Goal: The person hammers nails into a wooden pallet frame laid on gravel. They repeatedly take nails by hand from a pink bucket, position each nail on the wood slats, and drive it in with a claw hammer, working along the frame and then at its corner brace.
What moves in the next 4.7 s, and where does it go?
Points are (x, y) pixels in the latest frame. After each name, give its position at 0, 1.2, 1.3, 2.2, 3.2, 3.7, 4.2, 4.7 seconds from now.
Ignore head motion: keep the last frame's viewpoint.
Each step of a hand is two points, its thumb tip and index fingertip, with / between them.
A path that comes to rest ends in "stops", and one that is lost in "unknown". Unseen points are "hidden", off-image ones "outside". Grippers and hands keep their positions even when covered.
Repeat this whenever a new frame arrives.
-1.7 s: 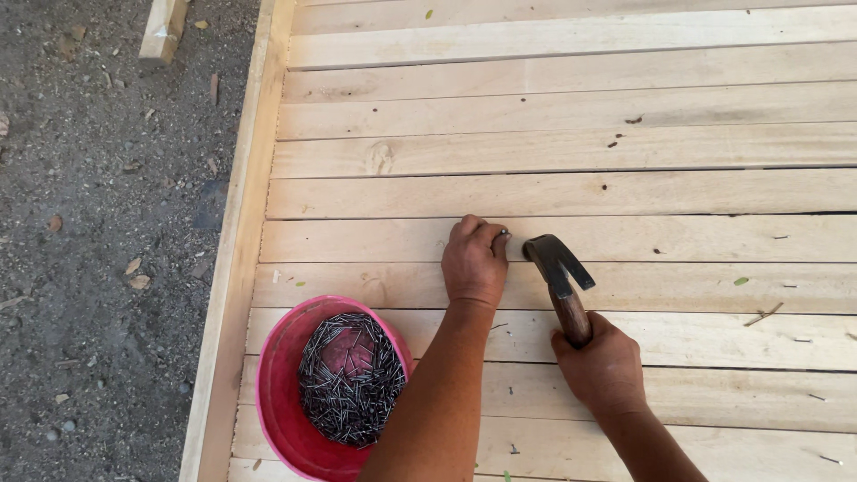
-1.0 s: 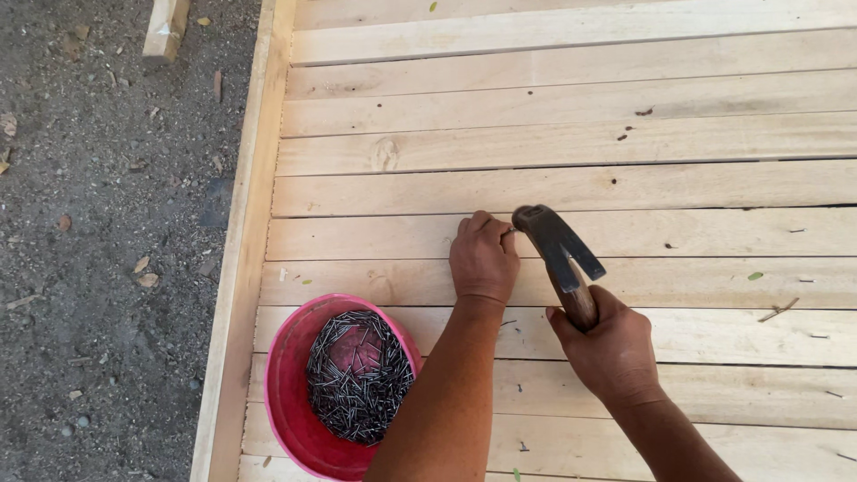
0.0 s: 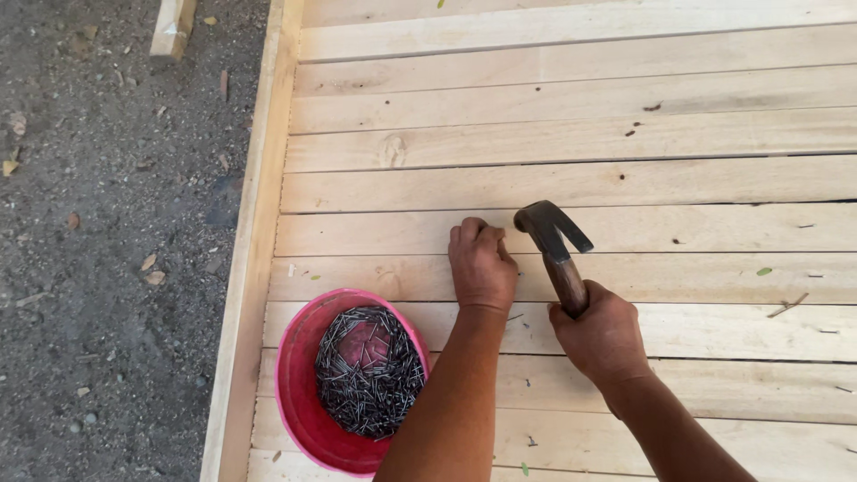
claw hammer with wooden handle: (558, 261) (561, 256) (570, 262) (591, 284) (605, 336) (606, 345) (549, 380) (516, 407)
small steel nail: hidden hidden hidden hidden hidden (404, 339) (412, 323) (377, 364)
left hand: (501, 243)/(502, 235) (500, 242)/(504, 235) (501, 243)/(504, 236) (499, 248)/(504, 228) (412, 352)/(416, 341) (404, 336)/(403, 327) (411, 323)/(407, 315) (373, 365)/(371, 359)
right hand: (552, 307)/(564, 316) (555, 302)/(570, 306) (554, 298)/(571, 306) (572, 318)/(582, 327) (580, 369)/(594, 383) (576, 377)/(594, 390) (535, 424)/(555, 427) (514, 458)/(530, 438)

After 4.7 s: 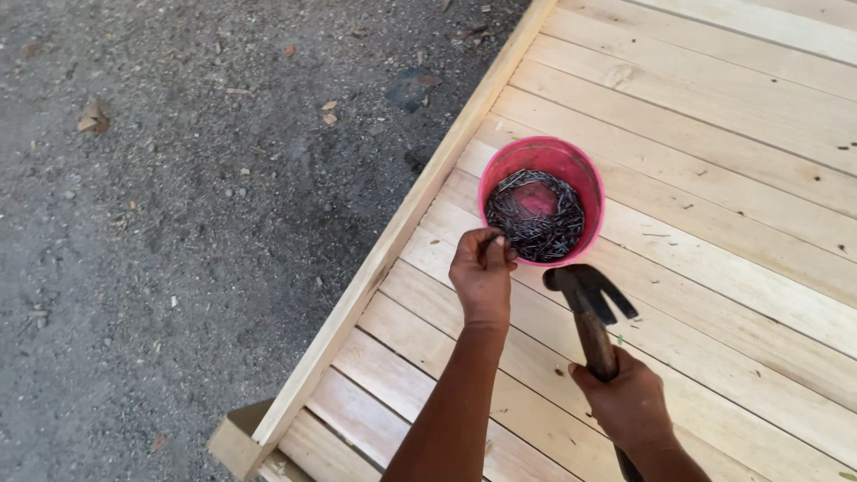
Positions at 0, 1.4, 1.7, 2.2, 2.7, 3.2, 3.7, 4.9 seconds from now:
claw hammer with wooden handle: (592, 333) (435, 386) (427, 385) (423, 394) (432, 407) (447, 395) (462, 396) (415, 387)
small steel nail: (503, 240) (340, 419) (342, 401) (340, 388) (347, 389) (348, 389) (349, 386) hidden
left hand: (500, 239)/(501, 234) (343, 422)/(333, 422) (348, 407)/(341, 405) (346, 391)/(341, 389) (348, 392)/(342, 389) (351, 394)/(348, 391) stops
right hand: (572, 366)/(587, 365) (436, 426)/(453, 408) (432, 423)/(450, 406) (431, 432)/(448, 419) (441, 444)/(452, 424) (471, 448)/(475, 422) (484, 452)/(498, 430) (439, 442)/(452, 423)

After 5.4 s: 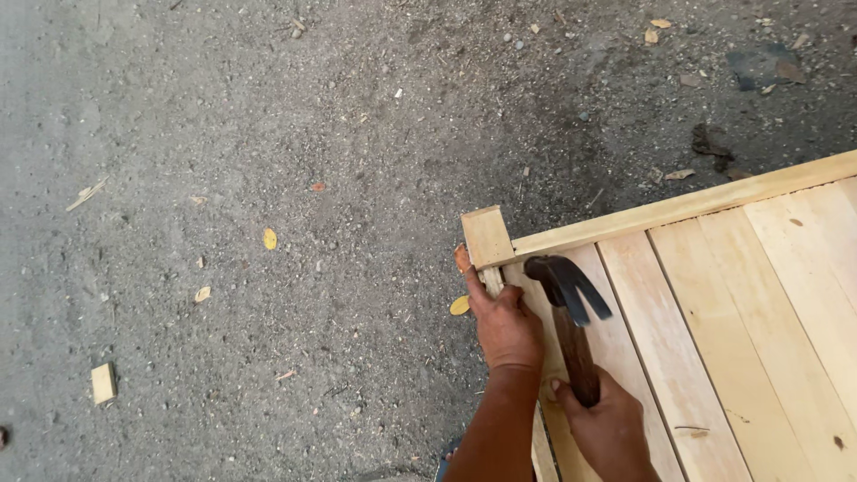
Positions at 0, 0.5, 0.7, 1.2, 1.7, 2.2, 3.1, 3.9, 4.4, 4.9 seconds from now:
claw hammer with wooden handle: (569, 325) (584, 337) (563, 327) (576, 338) (562, 333) (575, 327) (708, 334) (640, 344) (650, 340) (651, 333)
left hand: (519, 301)/(523, 296) (517, 305)/(524, 300) (515, 301)/(521, 298) (515, 301)/(520, 294) (514, 301)/(521, 294) (512, 301)/(515, 297) outside (797, 380)/(789, 371) (827, 346)/(842, 335) (803, 333)/(815, 327)
right hand: (557, 386)/(571, 379) (562, 389)/(568, 383) (551, 387)/(561, 380) (553, 389)/(570, 379) (548, 387)/(558, 377) (558, 381)/(571, 376) (679, 399)/(688, 408) (644, 406)/(656, 412) (647, 398)/(661, 402) (643, 401)/(658, 402)

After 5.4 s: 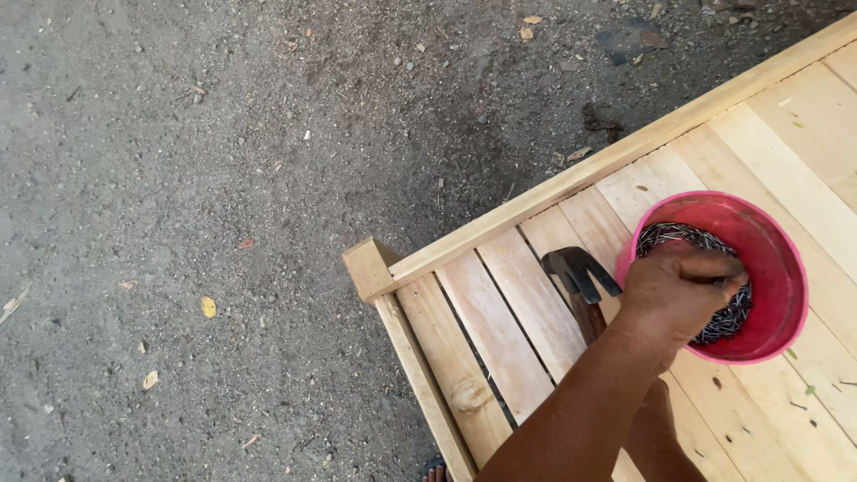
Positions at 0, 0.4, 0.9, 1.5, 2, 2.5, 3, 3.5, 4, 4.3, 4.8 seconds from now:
claw hammer with wooden handle: (587, 311) (602, 317) (598, 320) (581, 318) (582, 317) (587, 314) (608, 319) (593, 316) (576, 323) stops
small steel nail: (741, 277) (601, 252) (582, 260) hidden hidden hidden hidden hidden hidden hidden hidden
small steel nail: hidden hidden hidden hidden hidden hidden hidden (460, 291) (474, 267) stops
left hand: (736, 286)/(741, 269) (597, 270)/(597, 245) (582, 262)/(580, 244) (706, 326)/(707, 319) (717, 303)/(726, 300) (714, 290)/(725, 274) (610, 271)/(612, 259) (460, 297)/(459, 290) (472, 271)/(473, 267) stops
right hand: (591, 372)/(609, 366) (595, 373)/(607, 372) (595, 376)/(611, 370) (596, 372)/(610, 368) (591, 379)/(603, 376) (595, 375)/(607, 372) (600, 375)/(610, 371) (583, 379)/(599, 375) (566, 384)/(584, 379) stops

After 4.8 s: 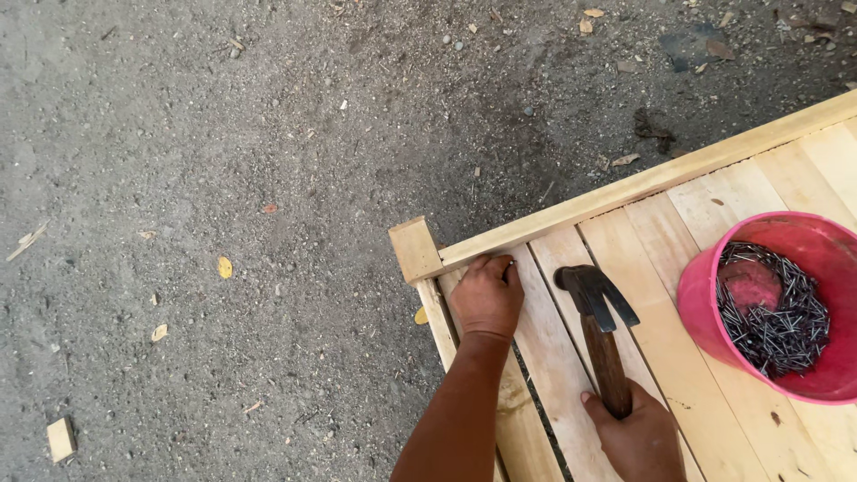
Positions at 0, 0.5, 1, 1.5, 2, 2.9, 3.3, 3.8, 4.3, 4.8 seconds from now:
claw hammer with wooden handle: (601, 337) (589, 338) (560, 317) (587, 326) (564, 320) (560, 321) (580, 305) (588, 301) (593, 305) (599, 304)
left hand: (508, 265)/(510, 263) (511, 266)/(510, 265) (509, 270)/(508, 264) (506, 284)/(506, 282) (510, 284)/(510, 282) (508, 285)/(508, 283) (502, 279)/(504, 276) (783, 340)/(792, 343) (759, 360)/(756, 357) (794, 350)/(802, 352)
right hand: (584, 395)/(602, 390) (572, 394)/(590, 391) (548, 377)/(564, 380) (553, 386)/(572, 396) (540, 376)/(557, 369) (537, 381)/(553, 384) (558, 365)/(568, 370) stops

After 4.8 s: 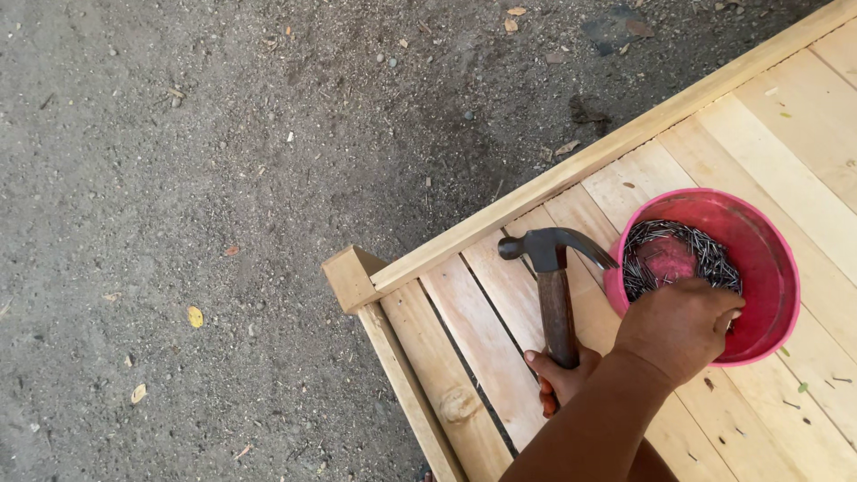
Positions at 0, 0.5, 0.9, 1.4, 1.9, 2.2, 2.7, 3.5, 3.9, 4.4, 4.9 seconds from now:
claw hammer with wooden handle: (556, 293) (560, 292) (564, 289) (582, 293) (577, 297) (574, 296) (565, 302) (555, 303) (555, 301) (560, 297) (540, 299)
small steel nail: hidden hidden (500, 272) (497, 252) (502, 250) (500, 246) (497, 246) hidden hidden hidden hidden
left hand: (730, 310)/(738, 311) (712, 297)/(740, 262) (501, 269)/(495, 260) (493, 255)/(492, 251) (501, 251)/(501, 248) (500, 248)/(498, 246) (496, 247)/(494, 247) (493, 268)/(493, 261) stops
right hand: (527, 354)/(543, 365) (531, 349)/(544, 360) (542, 352)/(562, 369) (560, 353)/(577, 371) (557, 357)/(574, 375) (555, 357)/(572, 373) (548, 361)/(564, 370) (536, 359)/(553, 348) (538, 360)/(556, 361) (543, 350)/(560, 346) (536, 358)/(554, 356)

